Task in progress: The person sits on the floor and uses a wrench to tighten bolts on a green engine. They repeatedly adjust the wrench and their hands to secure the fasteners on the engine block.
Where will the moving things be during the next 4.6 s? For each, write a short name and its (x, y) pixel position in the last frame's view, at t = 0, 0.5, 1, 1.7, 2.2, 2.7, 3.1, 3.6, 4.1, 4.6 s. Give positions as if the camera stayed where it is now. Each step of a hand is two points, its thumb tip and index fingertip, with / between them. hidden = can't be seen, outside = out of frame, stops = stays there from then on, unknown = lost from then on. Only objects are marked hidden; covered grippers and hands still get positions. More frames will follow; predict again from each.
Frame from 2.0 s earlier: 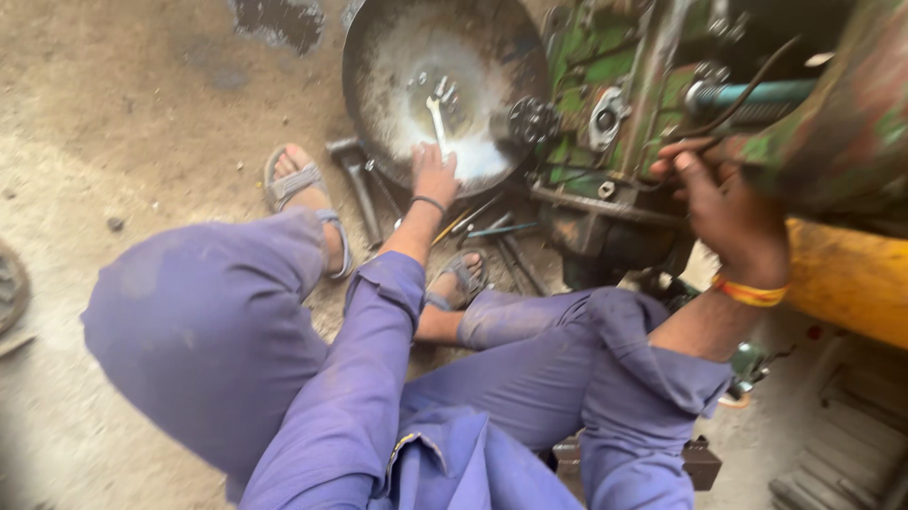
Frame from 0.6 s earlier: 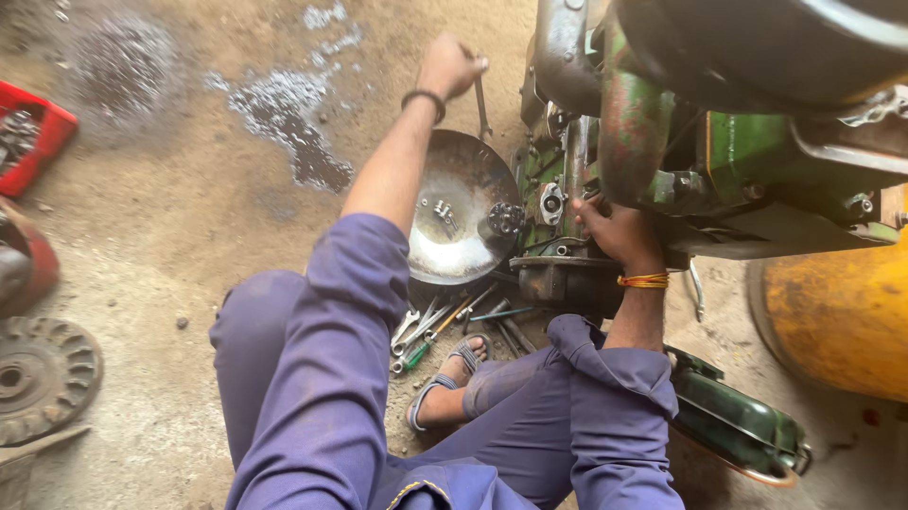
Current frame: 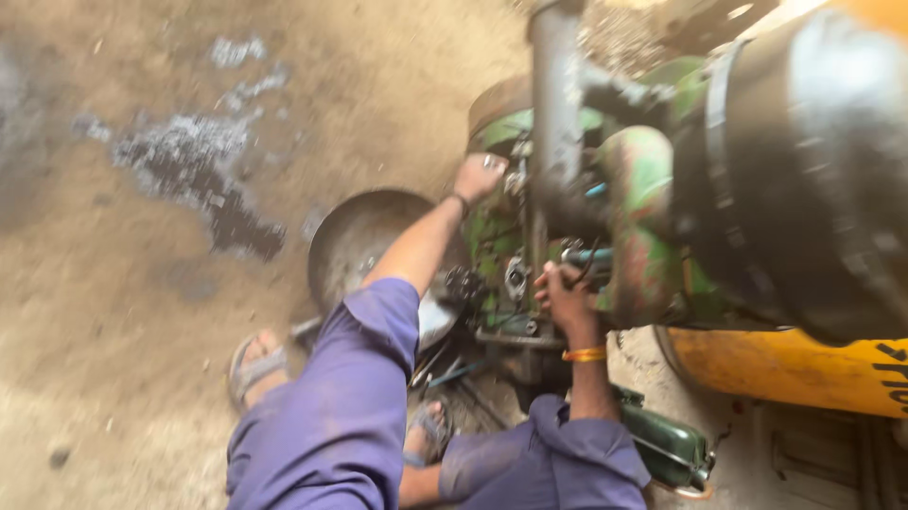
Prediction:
silver open-end wrench: (492, 164) hidden hidden hidden (461, 162) (479, 150) (476, 152) (490, 146) (481, 129) hidden
left hand: (512, 157)/(515, 157) (521, 173)/(525, 163) (509, 164)/(510, 153) (491, 154)/(480, 163) (463, 164)/(458, 165) (476, 159)/(475, 155) (469, 160)/(469, 165) (502, 148)/(496, 149) (485, 104)/(497, 123) (509, 119)/(525, 125)
right hand: (549, 267)/(542, 281) (530, 271)/(528, 272) (524, 277)/(538, 238) (527, 276)/(538, 248) (533, 270)/(531, 281) (550, 276)/(544, 283) (549, 275)/(543, 284) (539, 276)/(534, 286) (533, 276)/(529, 287) (524, 288)/(523, 275)

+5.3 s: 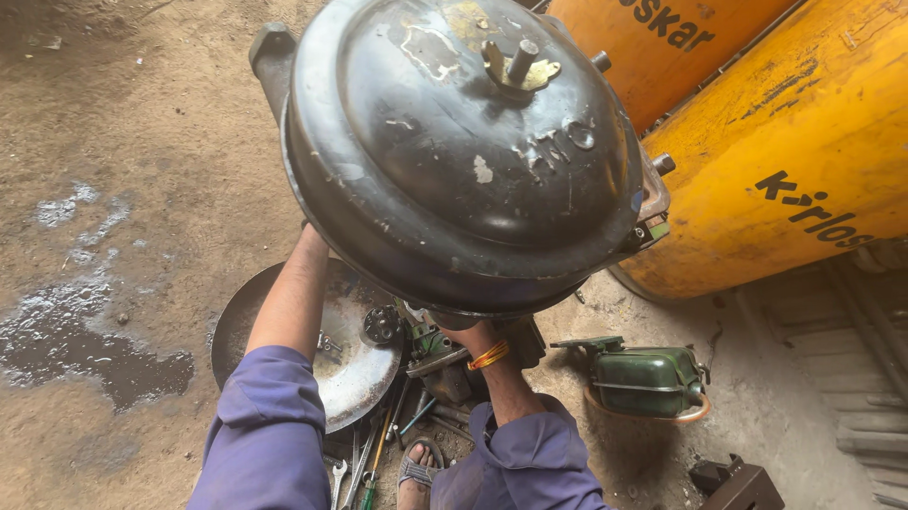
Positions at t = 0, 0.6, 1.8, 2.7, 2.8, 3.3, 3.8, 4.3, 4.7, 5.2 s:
left hand: (338, 145)/(360, 143) (336, 141)/(358, 141) (356, 140)/(376, 140) (363, 161)/(382, 162) (361, 161)/(380, 162) (354, 159)/(373, 160) (356, 152)/(372, 159) (367, 161)/(378, 161) (362, 173)/(373, 173) (359, 170)/(373, 171)
right hand: (426, 311)/(432, 294) (424, 303)/(428, 286) (429, 305)/(428, 286) (428, 297)/(422, 290) (426, 287)/(422, 292) (425, 287)/(425, 297) (433, 283)/(429, 298) (426, 288)/(425, 304) stops

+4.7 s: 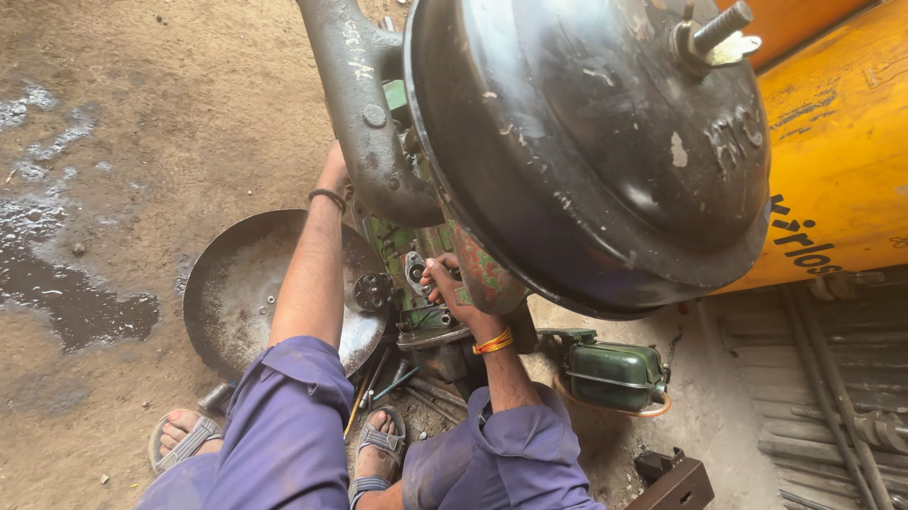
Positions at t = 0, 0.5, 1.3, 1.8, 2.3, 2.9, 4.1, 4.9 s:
silver open-end wrench: hidden (337, 130) (358, 127) (372, 125) (347, 117) (383, 105) (374, 128) (342, 144)
thin bent metal fuel pipe: (453, 271) (453, 272) (454, 272) (480, 264) (504, 257) (501, 250) stops
left hand: (372, 128)/(383, 129) (369, 123)/(383, 127) (368, 101)/(383, 112) (386, 134)/(387, 136) (351, 108)/(352, 117) (385, 109)/(386, 107) (371, 103)/(376, 114) (323, 109)/(348, 128)
right hand: (431, 261)/(427, 276) (431, 261)/(426, 275) (431, 262)/(428, 276) (447, 257)/(440, 270) (464, 250)/(458, 261) stops

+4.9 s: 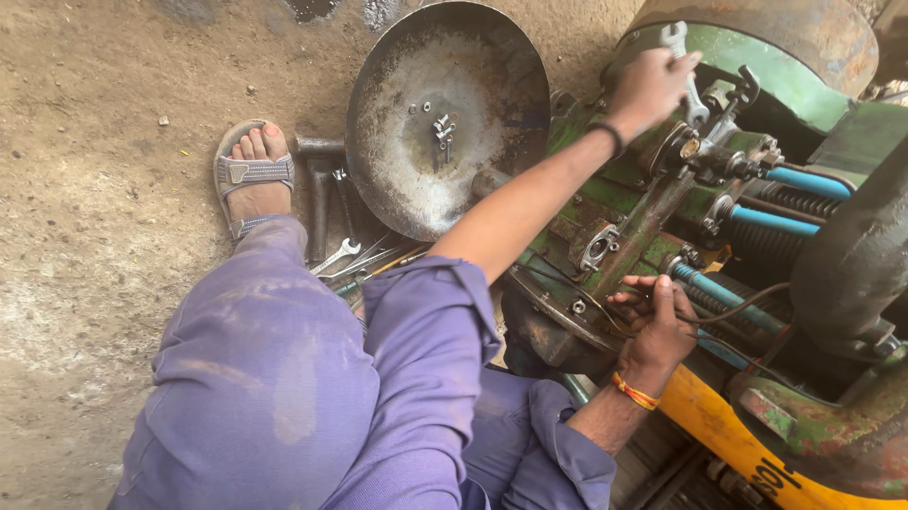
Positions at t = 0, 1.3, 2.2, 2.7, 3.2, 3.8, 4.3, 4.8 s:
silver open-end wrench: (685, 74) (717, 75) (713, 72) (670, 98) (709, 74) (689, 73) (732, 64) (686, 96)
left hand: (729, 25)/(710, 66) (765, 46)/(745, 70) (785, 16)/(754, 60) (686, 39)/(710, 54) (753, 6)/(743, 47) (700, 33)/(721, 48) (778, 30)/(763, 44) (696, 79)/(706, 91)

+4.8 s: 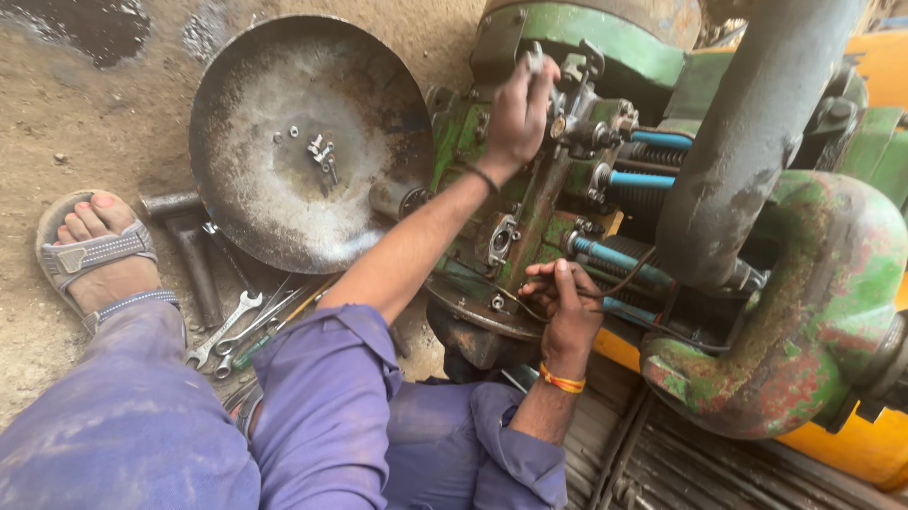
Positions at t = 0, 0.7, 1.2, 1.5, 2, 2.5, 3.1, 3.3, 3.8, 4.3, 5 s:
silver open-end wrench: (545, 78) (561, 56) (565, 55) (533, 92) (559, 55) (565, 56) (558, 65) (542, 83) (553, 80) (565, 57) (513, 49)
left hand: (548, 61)/(562, 69) outside/(582, 36) (590, 26)/(587, 41) (544, 75)/(551, 77) (579, 1)/(579, 44) (592, 9)/(588, 55) (570, 36)/(576, 51) (544, 61)/(562, 70) (549, 52)/(563, 66) outside/(585, 17) (520, 31)/(542, 44)

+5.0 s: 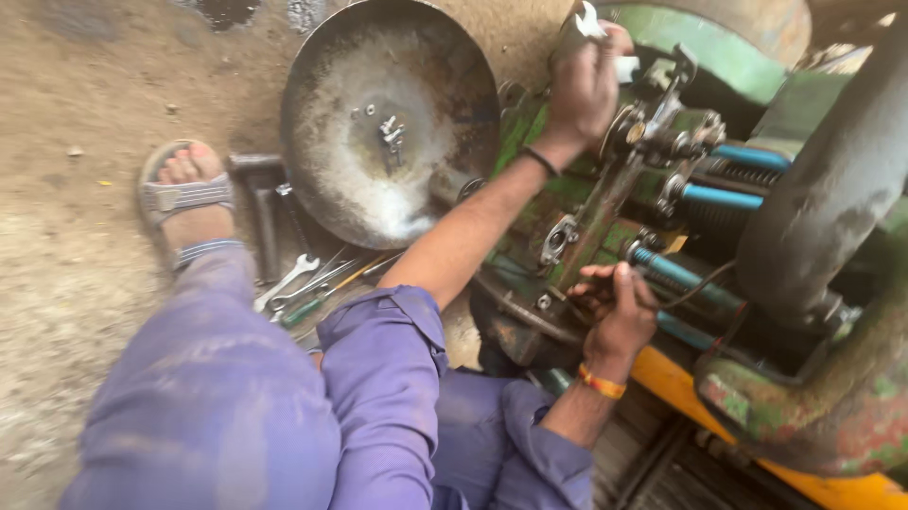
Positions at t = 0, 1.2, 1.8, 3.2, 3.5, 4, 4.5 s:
silver open-end wrench: (606, 42) hidden (385, 196) stops
left hand: (612, 28)/(632, 44) (598, 69)/(583, 56) (681, 59)/(676, 48) (599, 102)/(602, 95) (603, 104)/(607, 97) (627, 85)/(636, 80) (614, 104)/(625, 94)
right hand: (625, 268)/(604, 273) (543, 212)/(566, 194) (543, 211)/(567, 196) (545, 229)/(554, 214) (511, 216)/(525, 206) (517, 217)/(532, 204) (523, 215)/(533, 203)

